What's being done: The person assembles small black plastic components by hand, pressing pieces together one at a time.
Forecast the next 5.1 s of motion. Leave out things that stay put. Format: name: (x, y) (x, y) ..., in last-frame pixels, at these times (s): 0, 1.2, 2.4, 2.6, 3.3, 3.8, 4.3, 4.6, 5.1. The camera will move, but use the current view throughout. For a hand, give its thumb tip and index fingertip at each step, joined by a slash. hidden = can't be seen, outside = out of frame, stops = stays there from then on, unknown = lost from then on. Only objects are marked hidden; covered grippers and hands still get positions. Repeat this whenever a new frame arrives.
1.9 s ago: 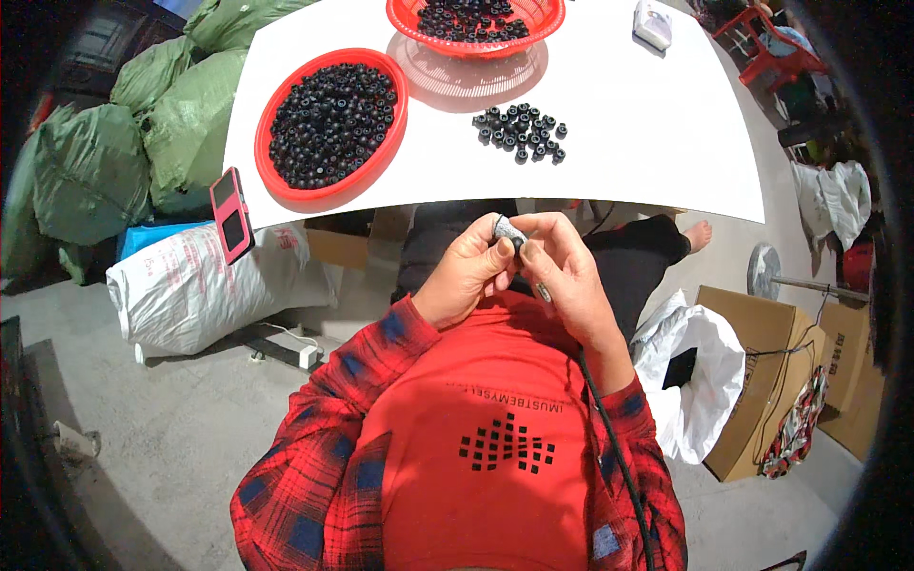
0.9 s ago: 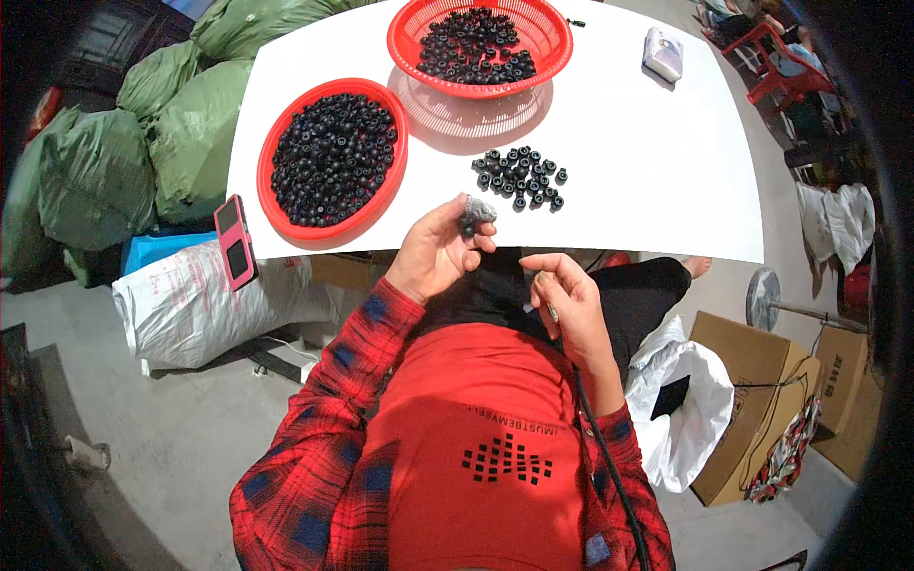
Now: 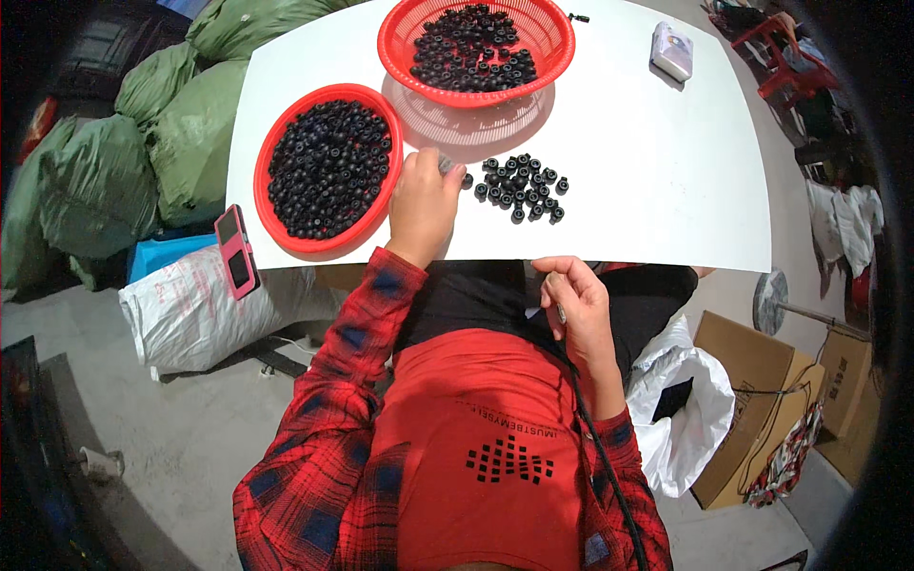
small metal blade tool: (558, 311) (561, 313) (553, 317) (548, 316) (557, 319) (548, 339) (522, 352) (519, 355) (526, 358)
small black plastic component: (467, 180) (459, 188) (472, 217) (475, 230) (506, 263) (508, 283) (509, 306) stops
left hand: (459, 171)/(438, 169) (461, 197)/(448, 187) (453, 207)/(474, 213) (460, 218)/(481, 228) (490, 246)/(508, 258) (490, 263)/(514, 284) (493, 280)/(506, 307) (495, 284)/(510, 308) (494, 289)/(517, 308)
right hand: (550, 276)/(536, 267) (553, 274)/(540, 267) (550, 282)/(535, 273) (544, 280)/(530, 271) (548, 283)/(535, 274) (539, 296)/(529, 284) (515, 314)/(514, 296) stops

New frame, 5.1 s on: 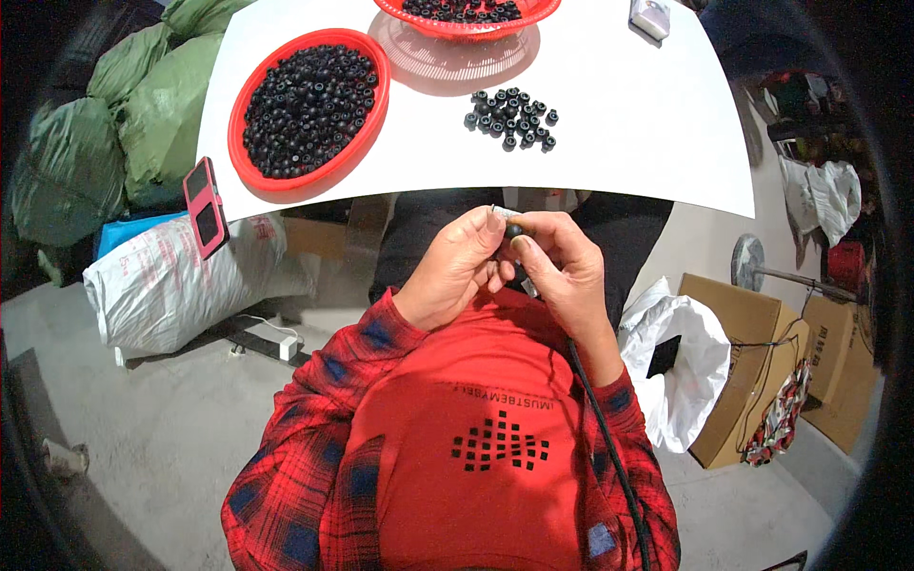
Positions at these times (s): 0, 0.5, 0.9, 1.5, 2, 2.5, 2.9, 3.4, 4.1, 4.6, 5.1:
small black plastic component: (513, 231) (512, 231) (513, 229) (516, 235) (514, 243) (518, 256) hidden hidden (506, 255) stops
left hand: (492, 210)/(516, 234) (497, 220)/(510, 237) (499, 223)/(513, 235) (500, 226)/(511, 239) (501, 234)/(516, 237) (510, 249)/(521, 249) (512, 258)/(524, 255) (507, 262)/(518, 261) (496, 249)/(507, 256) (496, 244)/(508, 246) (498, 248)/(511, 253)
right hand: (519, 244)/(514, 223) (517, 247)/(516, 221) (516, 245)/(519, 222) (518, 251)/(523, 225) (538, 240)/(532, 219) (537, 228)/(537, 208) (535, 228)/(536, 210) (531, 230)/(534, 212) (538, 224)/(538, 211) (523, 240)/(522, 237) (529, 238)/(524, 241)

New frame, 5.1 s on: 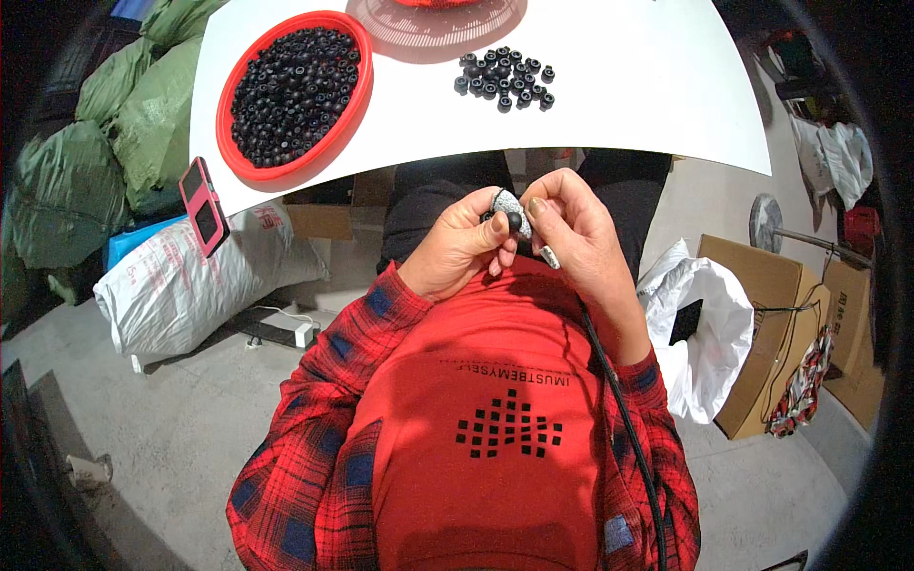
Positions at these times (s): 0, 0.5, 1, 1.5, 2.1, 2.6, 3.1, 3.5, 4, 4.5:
left hand: (501, 214)/(516, 218) (497, 212)/(511, 213) (500, 208)/(510, 209) (497, 207)/(509, 210) (495, 201)/(517, 213) (497, 205)/(518, 219) (498, 205)/(519, 218) (496, 202)/(517, 218) stops

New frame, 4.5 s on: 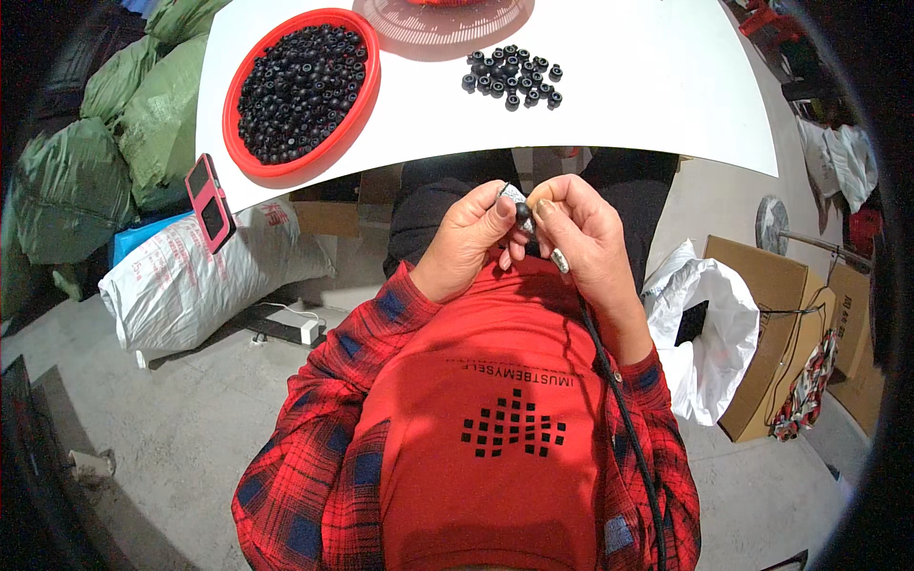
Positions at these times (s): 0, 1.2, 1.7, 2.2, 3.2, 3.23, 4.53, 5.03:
small metal blade tool: (558, 260) (540, 236) (536, 232) (544, 239) (558, 254) (557, 257) (582, 226) (581, 223)
small black plastic component: (521, 211) (520, 214) (525, 216) (526, 217) (518, 224) (518, 224) (479, 154) (452, 138)
left hand: (502, 194)/(518, 217) (503, 190)/(518, 219) (508, 196)/(523, 223) (509, 197)/(526, 223) (505, 201)/(527, 221) (504, 201)/(529, 219) (456, 140)/(485, 146) (450, 98)/(471, 104)
right hand: (541, 203)/(533, 206) (548, 183)/(549, 172) (547, 184)/(551, 172) unknown

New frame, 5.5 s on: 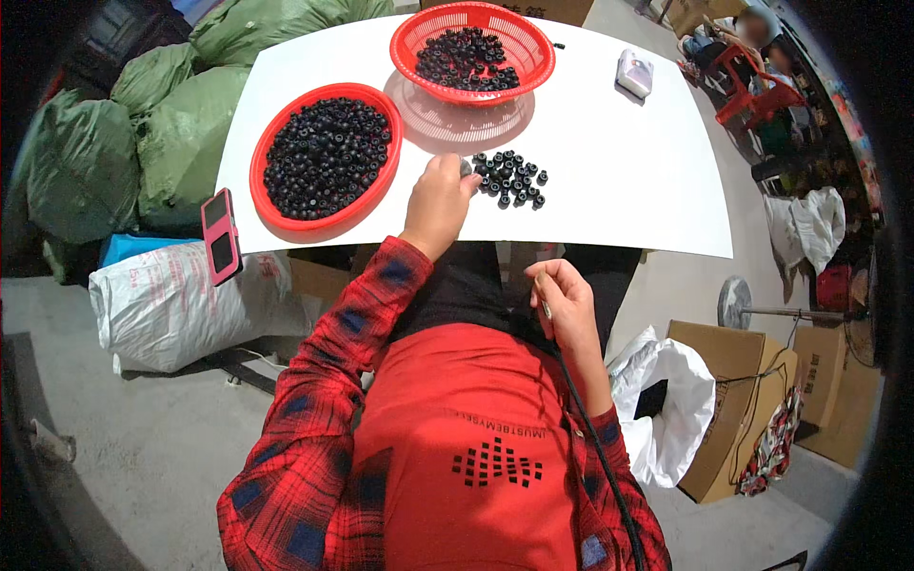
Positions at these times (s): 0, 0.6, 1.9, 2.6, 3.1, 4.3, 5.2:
small metal blade tool: (546, 308) (539, 309) (538, 311) (541, 292) (559, 271) hidden (587, 280)
left hand: (476, 179)/(458, 173) (468, 202)/(455, 195) (475, 215)/(465, 207) (470, 207)/(457, 205) stops
right hand: (540, 272)/(530, 275) (534, 273)/(523, 274) (532, 275)/(523, 276) (550, 265)/(537, 228) (565, 241)/(564, 217) (579, 214)/(579, 196) (586, 249)/(586, 222)

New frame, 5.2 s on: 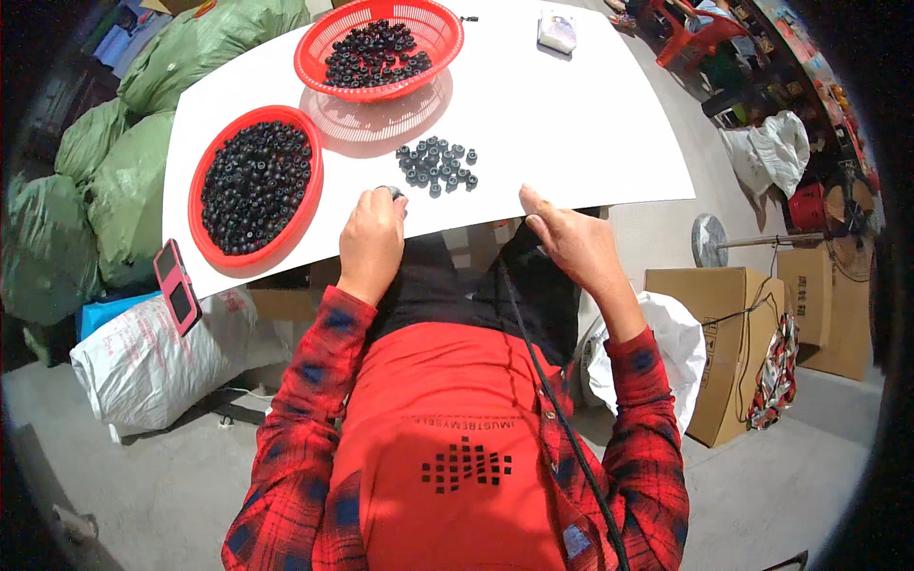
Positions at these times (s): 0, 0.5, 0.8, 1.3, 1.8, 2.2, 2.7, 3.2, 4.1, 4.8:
small metal blade tool: (541, 251) (529, 230) (522, 217) (510, 197) (510, 218) (496, 311) (492, 311) (488, 312) (479, 290) (478, 291)
right hand: (534, 220)/(529, 192) (540, 225)/(536, 197) (553, 206)/(557, 180) (515, 186)/(508, 160) (512, 186)/(512, 168) (480, 273)/(472, 237) (465, 278)/(466, 253) (483, 260)/(477, 242) (478, 243)/(476, 234) (475, 245)/(475, 237)

